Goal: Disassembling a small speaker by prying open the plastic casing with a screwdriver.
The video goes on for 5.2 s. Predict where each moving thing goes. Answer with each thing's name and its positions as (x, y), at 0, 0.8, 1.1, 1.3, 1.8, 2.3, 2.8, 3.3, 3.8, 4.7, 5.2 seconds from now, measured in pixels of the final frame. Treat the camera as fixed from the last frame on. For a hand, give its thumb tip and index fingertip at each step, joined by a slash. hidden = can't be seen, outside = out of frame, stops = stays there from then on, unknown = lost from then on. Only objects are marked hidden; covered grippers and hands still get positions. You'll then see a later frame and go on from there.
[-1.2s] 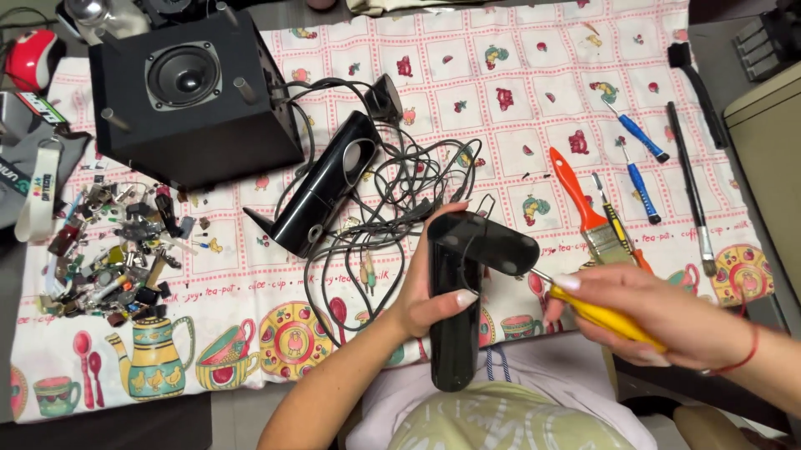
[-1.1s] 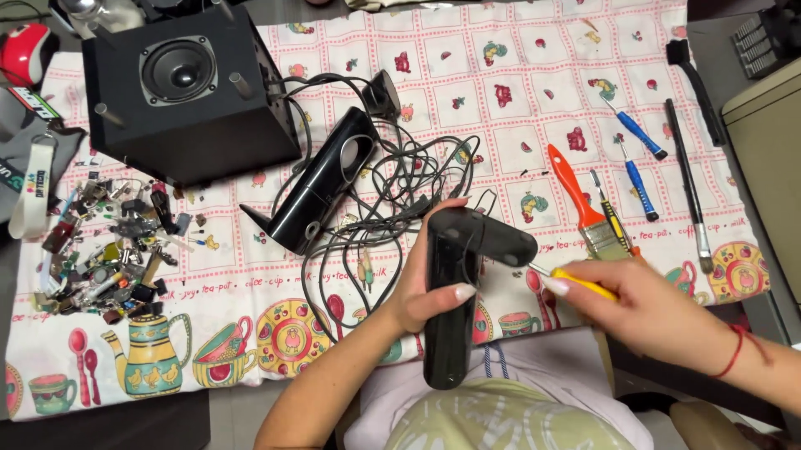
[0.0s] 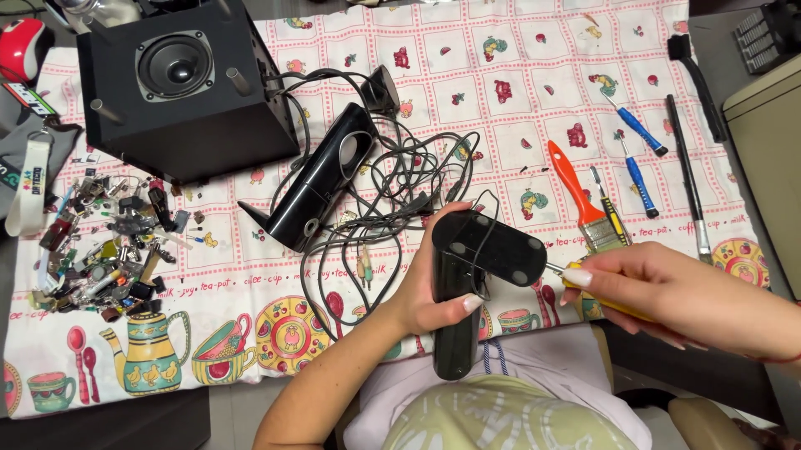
yellow-handled screwdriver: (601, 285) (578, 281) (581, 277) (572, 271) (577, 269) (583, 287) (572, 270) (582, 275) (585, 282) (581, 268) (574, 268)
left hand: (472, 298)/(469, 206) (459, 281)/(451, 194) (464, 283)/(459, 197) (460, 277)/(453, 195) (459, 282)/(448, 196) (454, 291)/(442, 195) (462, 277)/(456, 197) (464, 286)/(458, 199) (458, 282)/(447, 190) (466, 278)/(458, 196) (456, 277)/(452, 192)
right hand: (569, 278)/(612, 316) (562, 263)/(550, 287) (561, 288)/(563, 267) (561, 269)/(561, 235) (560, 277)/(565, 275) (557, 263)/(563, 322) (582, 266)/(560, 237) (550, 277)/(558, 313) (555, 254)/(533, 303) (554, 283)/(582, 273) (553, 271)/(537, 296)

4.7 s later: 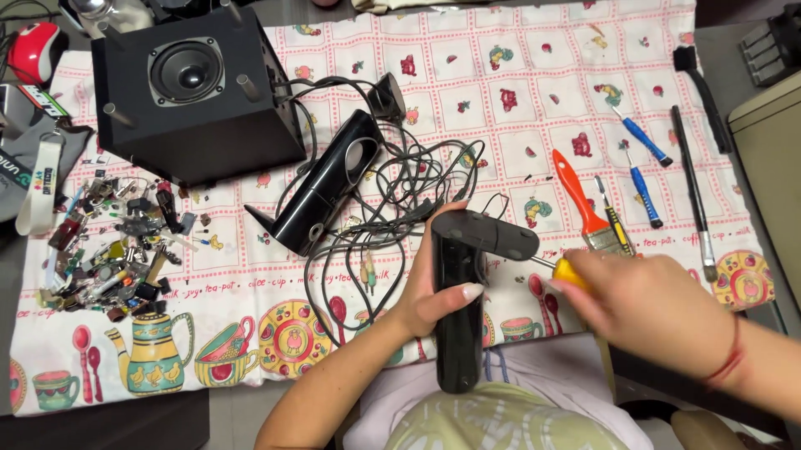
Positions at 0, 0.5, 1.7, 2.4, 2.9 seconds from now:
small black speaker with oval base: (461, 286) (456, 282) (416, 304) stops
yellow-handled screwdriver: (586, 279) (579, 279) (598, 302) (545, 322) (553, 304)
left hand: (472, 288)/(464, 205) (462, 286)/(458, 201) (399, 274)/(485, 225) (399, 268)/(475, 214) (398, 270)/(476, 214)
right hand: (559, 293)/(587, 284) (559, 282)/(541, 306) (592, 319)/(603, 300) (555, 326)/(529, 341) (563, 305)/(539, 321)

